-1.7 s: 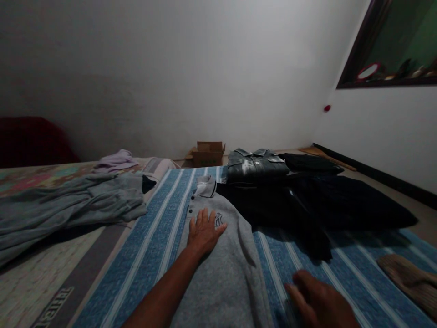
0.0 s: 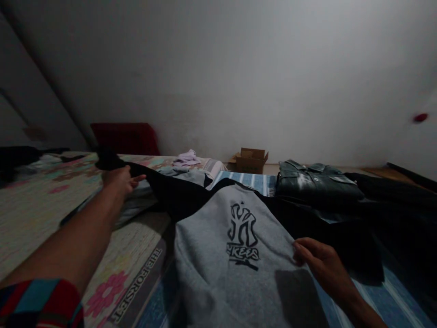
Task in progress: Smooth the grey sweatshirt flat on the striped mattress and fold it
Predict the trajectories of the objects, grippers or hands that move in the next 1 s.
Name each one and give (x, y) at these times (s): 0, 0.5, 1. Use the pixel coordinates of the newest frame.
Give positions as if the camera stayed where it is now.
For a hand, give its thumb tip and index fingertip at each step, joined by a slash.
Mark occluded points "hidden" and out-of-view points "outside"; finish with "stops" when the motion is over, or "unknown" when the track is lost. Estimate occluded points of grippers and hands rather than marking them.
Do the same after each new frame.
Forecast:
grey sweatshirt with black sleeves: (239, 260) (233, 261) (234, 271)
right hand: (294, 244)/(293, 254) (297, 251)/(295, 256) (311, 284)/(308, 281)

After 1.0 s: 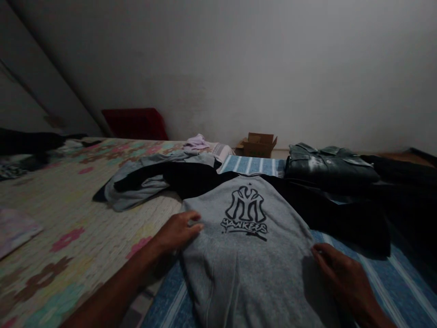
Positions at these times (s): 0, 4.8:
left hand: (204, 225)/(202, 223) outside
right hand: (313, 251)/(311, 250) (384, 235)/(382, 225)

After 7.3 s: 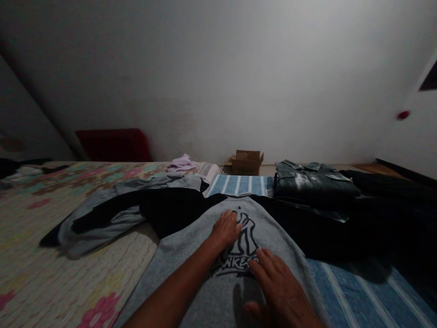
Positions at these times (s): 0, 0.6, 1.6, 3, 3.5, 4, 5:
left hand: (240, 224)/(238, 220) (243, 218)/(235, 209) (249, 222)/(237, 209) (248, 219)/(244, 209) (248, 219)/(242, 208) (214, 208)/(217, 205) (213, 223)/(215, 213)
right hand: (249, 297)/(249, 266) (244, 255)/(242, 253) (219, 197)/(219, 193) (257, 197)/(261, 197) (257, 216)/(258, 207) (253, 239)/(255, 223) (254, 239)/(255, 223)

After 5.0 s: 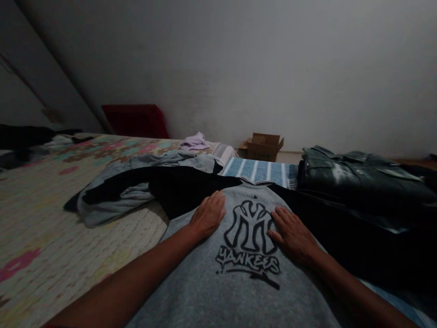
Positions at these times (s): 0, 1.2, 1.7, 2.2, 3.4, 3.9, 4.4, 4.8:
grey sweatshirt with black sleeves: (246, 271) (245, 268) (247, 272) (246, 278) (248, 290) (246, 298) (247, 300) (246, 297)
left hand: (223, 209)/(225, 198) (244, 213)/(237, 199) (226, 228)/(221, 211) (228, 249)/(223, 224) (206, 258)/(214, 239) (211, 271)/(215, 243) unknown

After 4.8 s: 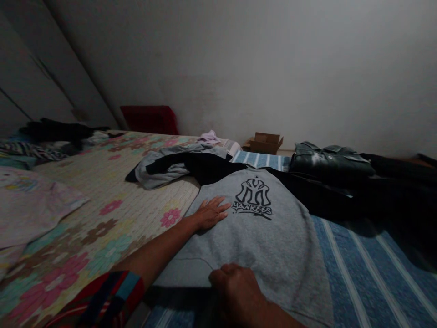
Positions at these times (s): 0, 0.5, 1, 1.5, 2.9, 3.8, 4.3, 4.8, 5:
left hand: (226, 214)/(230, 206) (222, 215)/(223, 203) (201, 214)/(198, 201) (196, 211)/(195, 209) (193, 213)/(188, 215) unknown
right hand: (218, 297)/(213, 292) (211, 279)/(216, 276) (222, 222)/(219, 218) (212, 231)/(215, 217) (202, 244)/(207, 219) (291, 222)/(292, 217) (306, 223)/(306, 226) (308, 221)/(304, 216) (306, 222)/(303, 214)

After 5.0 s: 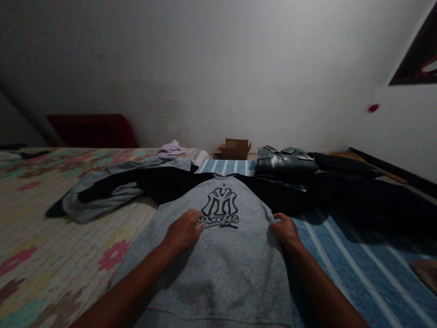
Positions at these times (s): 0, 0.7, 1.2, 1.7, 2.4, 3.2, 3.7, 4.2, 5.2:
grey sweatshirt with black sleeves: (217, 231) (212, 228) (212, 229) (214, 231) (216, 235) (217, 238) (216, 238) (215, 240) (211, 242)
left hand: (201, 224)/(200, 222) (243, 225)/(239, 212) (243, 225)/(240, 212) (245, 226)/(241, 212) (244, 247)/(237, 226) (242, 253)/(232, 232) (240, 258)/(231, 234) (194, 252)/(198, 236) (125, 285)/(132, 276)
right hand: (272, 226)/(269, 218) (270, 221)/(267, 220) (272, 228)/(267, 227) (270, 215)/(273, 222) (272, 255)/(271, 258) (277, 273)/(280, 285) (259, 263)/(260, 252) (226, 286)/(234, 253) (191, 288)/(194, 264)

